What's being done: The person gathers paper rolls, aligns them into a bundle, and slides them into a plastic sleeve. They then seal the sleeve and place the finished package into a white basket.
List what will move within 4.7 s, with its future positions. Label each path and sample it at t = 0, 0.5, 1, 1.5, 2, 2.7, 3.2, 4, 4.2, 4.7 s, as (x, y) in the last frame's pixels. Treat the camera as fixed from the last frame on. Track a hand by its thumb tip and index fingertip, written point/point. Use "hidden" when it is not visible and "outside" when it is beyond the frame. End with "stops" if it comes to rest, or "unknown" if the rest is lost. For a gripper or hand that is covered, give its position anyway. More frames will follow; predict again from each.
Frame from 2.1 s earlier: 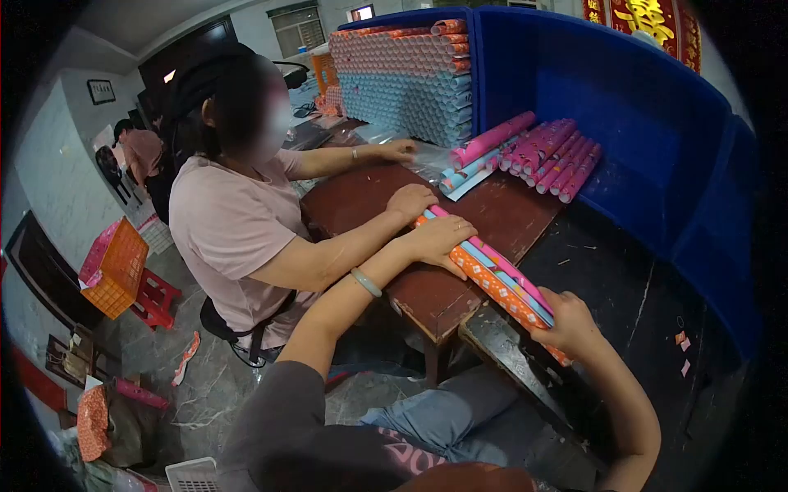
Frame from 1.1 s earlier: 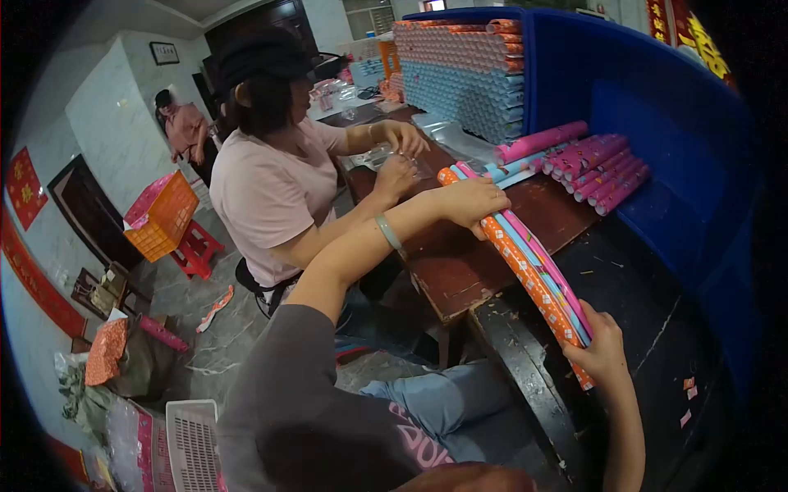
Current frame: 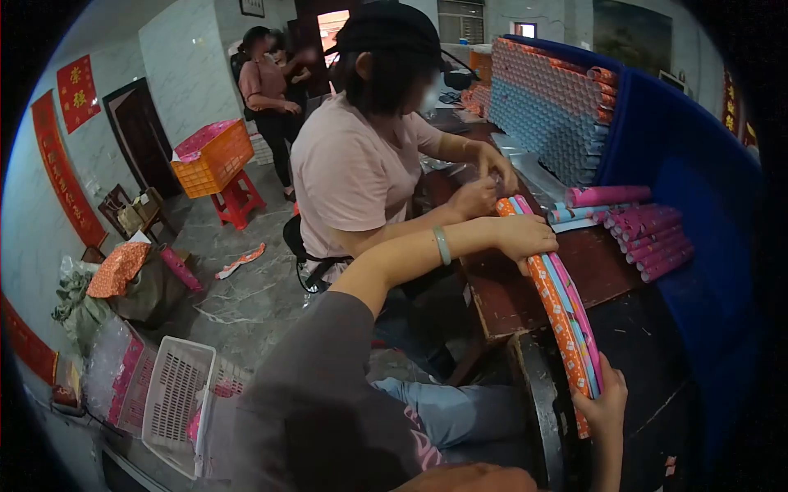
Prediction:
bundle of three paper rolls (orange, blue, pink): (560, 299) (562, 301) (559, 302) (559, 301) (556, 299) (563, 304) (576, 314) (603, 442) (612, 434) (604, 387)
clear plastic sleeve: (490, 180) (490, 180) (490, 180) (490, 180) (490, 180) (490, 180) (490, 180) (490, 180) (597, 310) (631, 365)
left hand: (525, 275)/(551, 251) (525, 273)/(551, 250) (525, 272)/(551, 250) (522, 270)/(549, 248) (518, 271)/(543, 247) (524, 271)/(550, 251) (541, 285)/(571, 261) (571, 409)/(631, 386) (577, 369)/(612, 361) (581, 458)/(630, 436)
right hand: (578, 393)/(604, 356) (575, 388)/(604, 352) (575, 388)/(603, 351) (576, 386)/(603, 349) (573, 387)/(601, 349) (577, 390)/(606, 353) (588, 409)/(620, 369) outside outside outside/(636, 457)

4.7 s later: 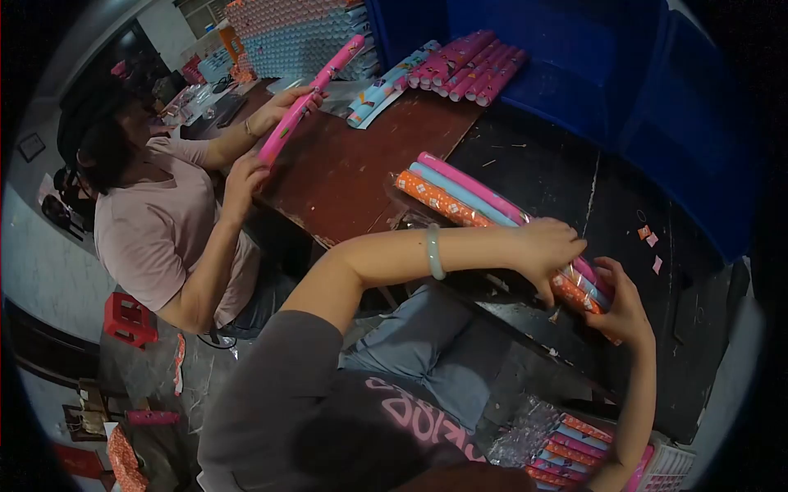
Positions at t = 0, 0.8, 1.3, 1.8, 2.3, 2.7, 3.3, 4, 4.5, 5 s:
bundle of three paper rolls (orange, blue, pink): (511, 224) (505, 237) (483, 230) (512, 252) (519, 252) (505, 247) (488, 229) (484, 231) (486, 231) (490, 233)
clear plastic sleeve: (486, 212) (474, 228) (504, 217) (586, 246) (587, 238) (537, 205) (478, 194) (462, 182) (465, 183) (495, 194)
left hand: (545, 298)/(578, 247) (501, 271)/(517, 230) (522, 284)/(544, 242) (522, 289)/(548, 235) (511, 274)/(537, 201) (499, 263)/(511, 206) (501, 260)/(502, 203) (497, 264)/(502, 206) (497, 265)/(504, 209) (498, 264)/(508, 208)
right hand: (589, 318)/(601, 260) (585, 322)/(595, 266) (570, 307)/(569, 279) (663, 352)/(666, 339) (634, 356)/(640, 355) (625, 333)/(621, 340) (642, 321)/(635, 321) (629, 313)/(628, 317) (627, 316)/(624, 315) (621, 329)/(623, 340)

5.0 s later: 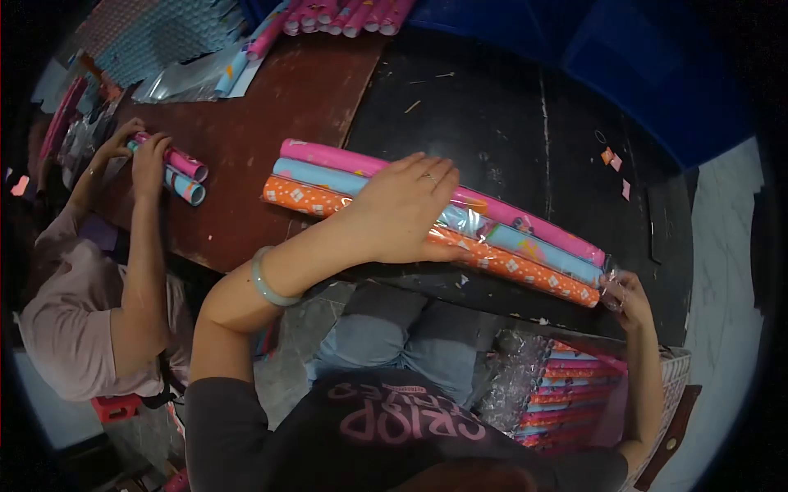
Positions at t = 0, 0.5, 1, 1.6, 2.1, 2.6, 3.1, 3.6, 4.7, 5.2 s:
bundle of three paper rolls (orange, blue, pink): (437, 214) (438, 218) (437, 217) (444, 224) (447, 235) (467, 262) (451, 261) (439, 261) (516, 426) (565, 398)
clear plastic sleeve: (456, 219) (457, 219) (457, 221) (457, 226) (458, 239) (480, 269) (467, 273) (455, 277) (500, 433) (556, 398)
left hand: (455, 252)/(454, 174) (453, 255)/(449, 174) (454, 255)/(446, 173) (450, 263)/(453, 175) (440, 275)/(454, 181) (432, 289)/(462, 198) unknown
right hand: (603, 277)/(607, 288) (603, 265)/(601, 266) (608, 283)/(607, 284) (594, 300)/(595, 310) (579, 314)/(574, 326) (625, 390)/(615, 374) (591, 379)/(646, 319) (546, 392)/(552, 386) (420, 449)/(425, 448) (519, 394)/(514, 390)

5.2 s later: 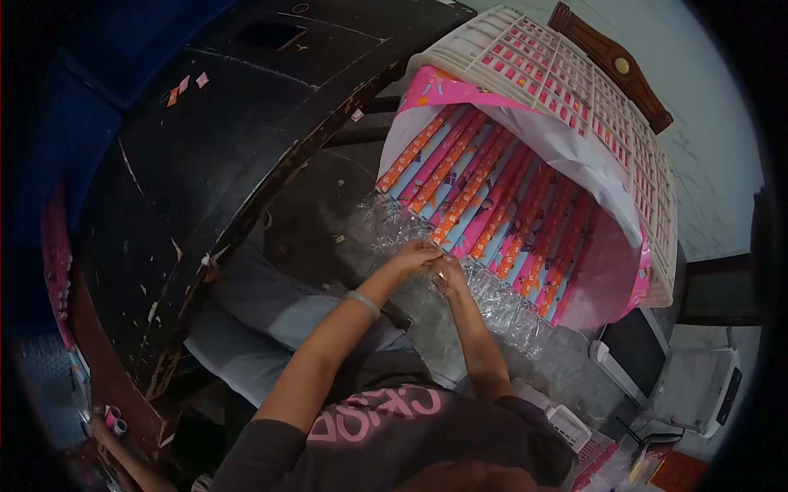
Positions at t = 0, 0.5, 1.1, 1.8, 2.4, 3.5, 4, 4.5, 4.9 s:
left hand: (441, 251)/(440, 251) (357, 285)/(367, 280) (169, 440)/(153, 420) (121, 425)/(117, 424) (120, 425)/(125, 427) (124, 422)/(128, 425) (122, 420)/(127, 423) (123, 424)/(130, 428) (171, 433)/(176, 442)
right hand: (437, 252)/(430, 255) (449, 233)/(445, 238) (228, 213)/(220, 213) (114, 431)/(85, 411) (120, 425)/(104, 422) stops

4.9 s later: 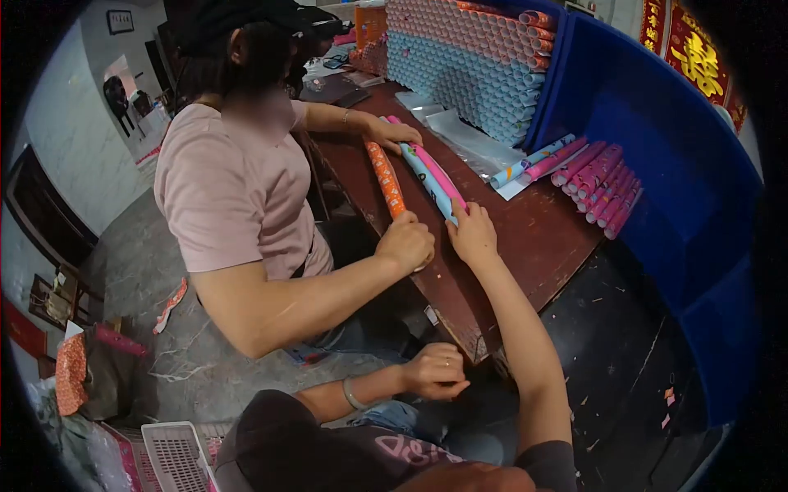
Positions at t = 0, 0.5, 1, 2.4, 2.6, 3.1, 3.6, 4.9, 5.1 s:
bundle of three paper rolls (orange, blue, pink): (433, 178) (433, 178) (435, 186) (557, 324) (557, 325) (549, 316) (543, 299) (540, 305) (540, 305)
left hand: (468, 381)/(457, 382) (378, 206)/(371, 184) (440, 195)/(447, 192) (520, 336)/(542, 284) (515, 326)/(544, 286) (503, 292)/(526, 275) (490, 268)/(512, 252) stops
right hand: (449, 224)/(456, 199) (449, 224)/(453, 199) (439, 205)/(462, 194) (573, 390)/(599, 345) (572, 390)/(598, 348) (568, 381)/(592, 339) (560, 367)/(587, 324) stops

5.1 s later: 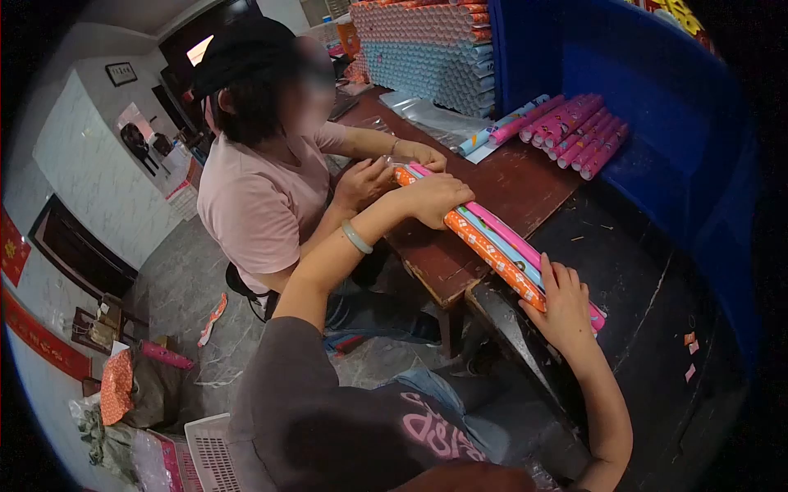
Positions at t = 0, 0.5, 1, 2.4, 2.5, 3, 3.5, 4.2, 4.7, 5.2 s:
bundle of three paper rolls (orange, blue, pink): (496, 241) (498, 245) (503, 246) (561, 315) (557, 316) (557, 307) (573, 330) (563, 309) (566, 319) (564, 316)
clear plastic sleeve: (385, 148) (385, 148) (385, 148) (385, 148) (385, 148) (515, 269) (545, 279) (614, 317) (629, 334) (631, 309)
left hand: (453, 222)/(467, 203) (453, 226)/(467, 206) (457, 226)/(471, 209) (498, 315)/(552, 253) (469, 277)/(517, 232) (565, 368)/(593, 339) (541, 338)/(568, 303) (593, 415)/(652, 353) (554, 349)/(593, 296) (555, 346)/(587, 289)
right hand: (528, 306)/(549, 257) (532, 309)/(550, 259) (534, 308)/(552, 259) (583, 391)/(614, 339) (584, 391)/(613, 338) (585, 392)/(622, 336) (657, 413)/(665, 394) (647, 410)/(665, 391) (668, 462)/(677, 451) (642, 425)/(647, 408)

